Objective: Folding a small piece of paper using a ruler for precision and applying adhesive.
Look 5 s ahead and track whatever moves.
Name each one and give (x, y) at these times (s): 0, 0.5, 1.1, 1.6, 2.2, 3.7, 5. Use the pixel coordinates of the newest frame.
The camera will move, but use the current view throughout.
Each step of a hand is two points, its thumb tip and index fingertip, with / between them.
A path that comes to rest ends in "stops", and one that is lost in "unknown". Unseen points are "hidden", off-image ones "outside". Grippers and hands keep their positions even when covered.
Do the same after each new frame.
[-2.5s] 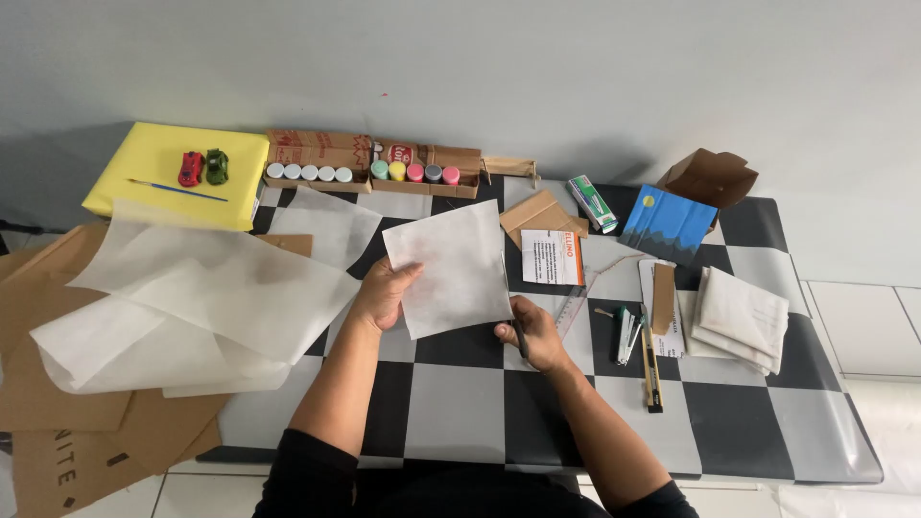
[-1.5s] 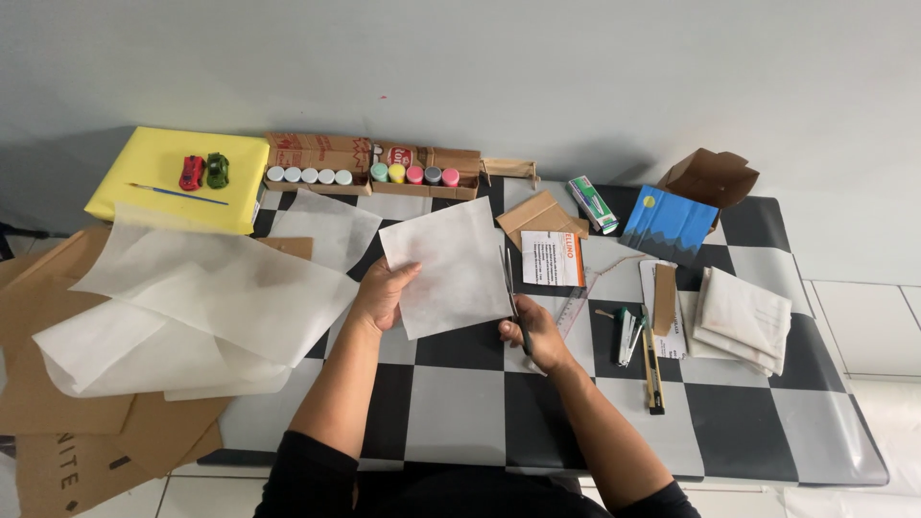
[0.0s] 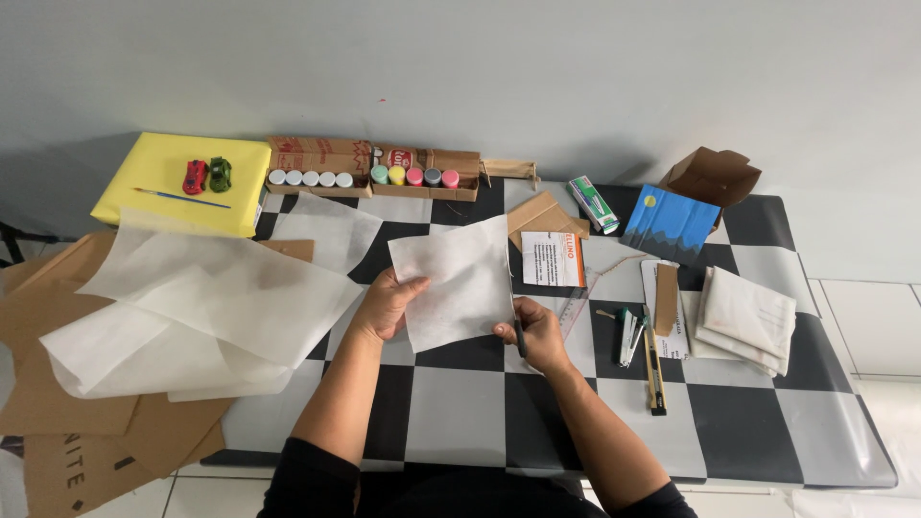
small translucent white paper sheet: (453, 282) (454, 281) (457, 285) (461, 287) (466, 287) (474, 296) (444, 317)
black-handled scissors: (517, 319) (519, 319) (523, 313) (525, 311) (529, 311) (538, 310) (628, 275)
left hand: (432, 278)/(432, 263) (432, 276)/(434, 261) (434, 281)/(436, 266) (439, 281)/(440, 265) (445, 283)/(448, 270) (450, 293)/(457, 275) (439, 334)/(442, 307)
right hand: (490, 330)/(500, 314) (490, 329)/(500, 315) (495, 325)/(505, 309) (494, 324)/(505, 308) (498, 324)/(508, 310) (503, 320)/(514, 306) (615, 301)/(642, 279)

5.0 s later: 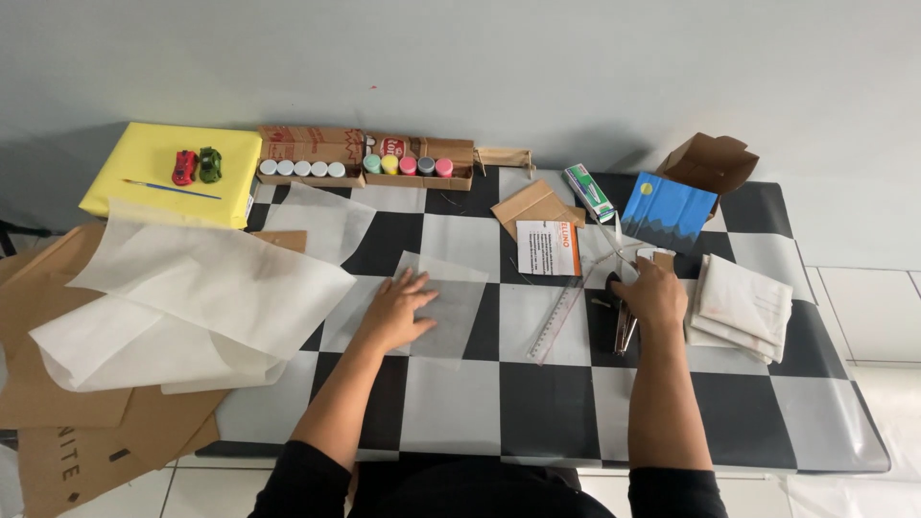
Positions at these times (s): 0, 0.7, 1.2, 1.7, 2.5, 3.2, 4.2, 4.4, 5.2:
small translucent white paper sheet: (437, 307) (461, 316) stops
white and orange printed card: (548, 248) (548, 248) (548, 248) (548, 248) (495, 273) (458, 312) stops
left hand: (433, 324)/(436, 297) (443, 330)/(442, 298) (444, 326)/(438, 299) (444, 328)/(434, 296) (429, 319)/(431, 295) (438, 320)/(435, 289) (472, 344)/(449, 306) (471, 341)/(452, 307) (446, 363)/(430, 290)
right hand: (610, 288)/(637, 267) (621, 267)/(627, 247) (532, 296)/(541, 285) (595, 255)/(628, 234) (513, 293)/(524, 272) (485, 344)/(486, 295) (481, 356)/(499, 276) (483, 357)/(497, 281) (474, 353)/(480, 290)

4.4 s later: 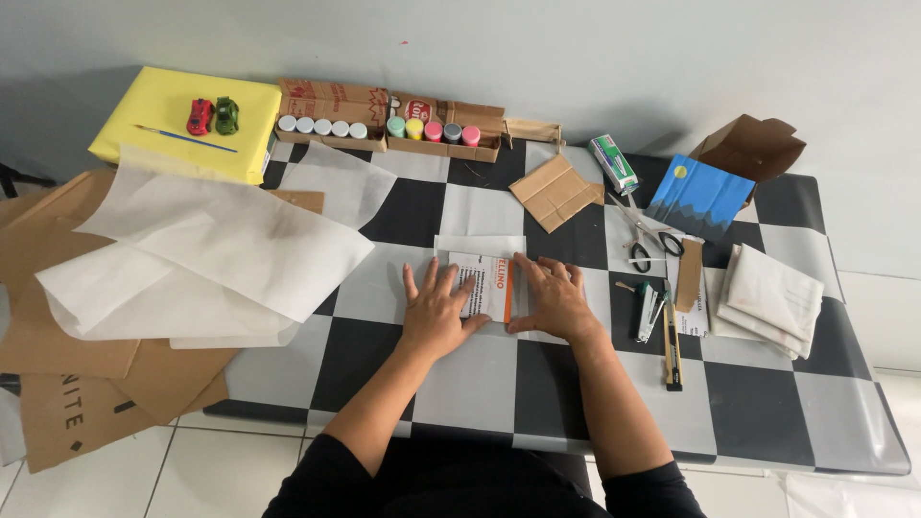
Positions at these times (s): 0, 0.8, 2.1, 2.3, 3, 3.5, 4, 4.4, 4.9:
left hand: (490, 317)/(472, 281) (463, 337)/(451, 262) (484, 306)/(489, 291) (485, 309)/(490, 295) (487, 308)/(491, 292) (488, 312)/(481, 278) (483, 320)/(477, 283) (484, 317)/(474, 290) (469, 304)/(471, 292)
right hand: (502, 335)/(521, 258) (494, 329)/(503, 266) (499, 327)/(493, 276) (519, 280)/(509, 253) (487, 255)/(486, 253) (497, 280)/(488, 280) (490, 329)/(491, 298) (486, 336)/(488, 323) (485, 326)/(489, 322)

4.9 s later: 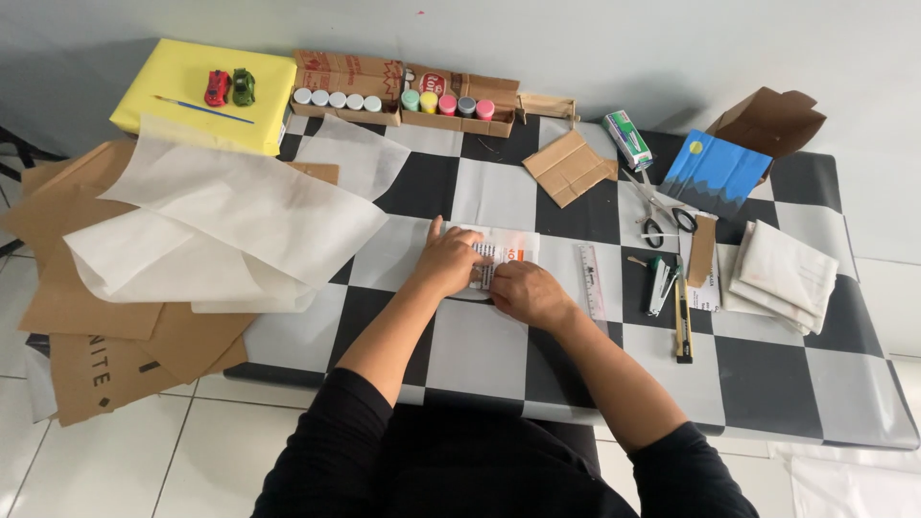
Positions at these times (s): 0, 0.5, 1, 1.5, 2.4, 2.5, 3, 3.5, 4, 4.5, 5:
left hand: (480, 275)/(482, 263) (484, 283)/(484, 264) (477, 280)/(487, 251) (497, 287)/(503, 252) (517, 256)/(525, 254) (516, 257)/(524, 257) (527, 242)/(523, 255) (497, 274)/(518, 259) (492, 278)/(517, 261) (495, 292)/(520, 262) (494, 288)/(518, 259)
right hand: (495, 297)/(499, 294) (488, 287)/(495, 280) (504, 284)/(506, 249) (500, 283)/(508, 251) (551, 252)/(541, 249) (551, 251)/(539, 248) (557, 251)/(546, 250) (555, 245)/(543, 245) (557, 246)/(543, 248) (554, 244)/(539, 245) (547, 236)/(529, 242)

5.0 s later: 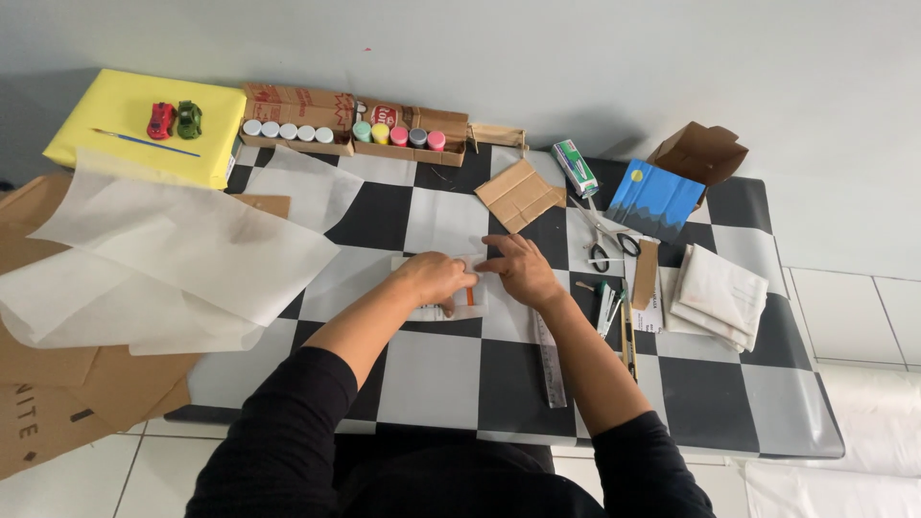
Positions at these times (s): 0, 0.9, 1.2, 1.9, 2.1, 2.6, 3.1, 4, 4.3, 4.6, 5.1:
clear plastic ruler: (550, 345) (550, 345) (547, 340) (539, 300) (535, 300) (530, 302) (530, 301) (548, 314) (551, 320) (552, 329) (542, 333)
right hand: (498, 264)/(481, 270) (494, 279)/(473, 275) (523, 270)/(545, 265) (500, 267)/(498, 259) (495, 272)/(492, 264) (486, 277)/(486, 268) (486, 278)/(485, 268) (511, 304)/(503, 297) (515, 306)/(507, 297) (507, 312)/(499, 305) (493, 313)/(489, 303)

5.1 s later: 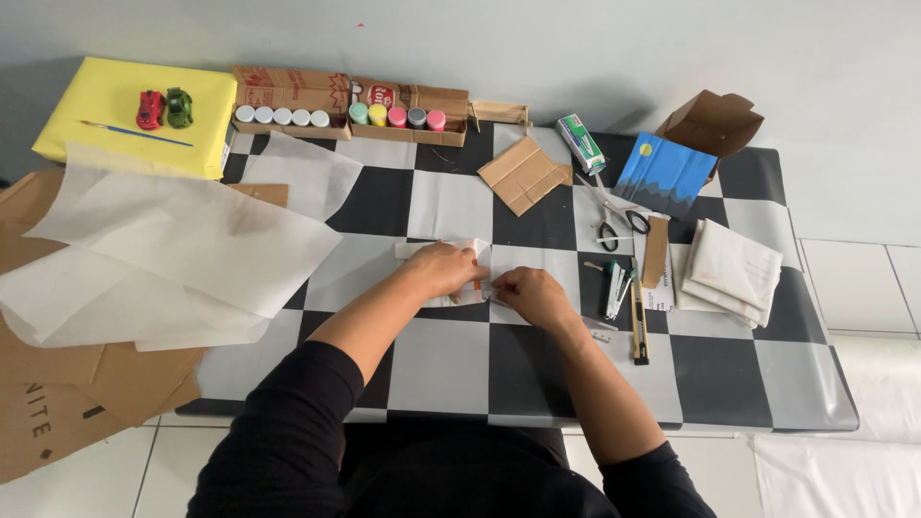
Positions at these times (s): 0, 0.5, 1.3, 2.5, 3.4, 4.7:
clear plastic ruler: (553, 315) (552, 308) (553, 335) (495, 306) (483, 294) (513, 288)
right hand: (501, 296)/(497, 286) (500, 294)/(495, 286) (510, 318)/(506, 301) (488, 255)/(492, 236) (481, 242)/(486, 223) (510, 238)/(514, 213)

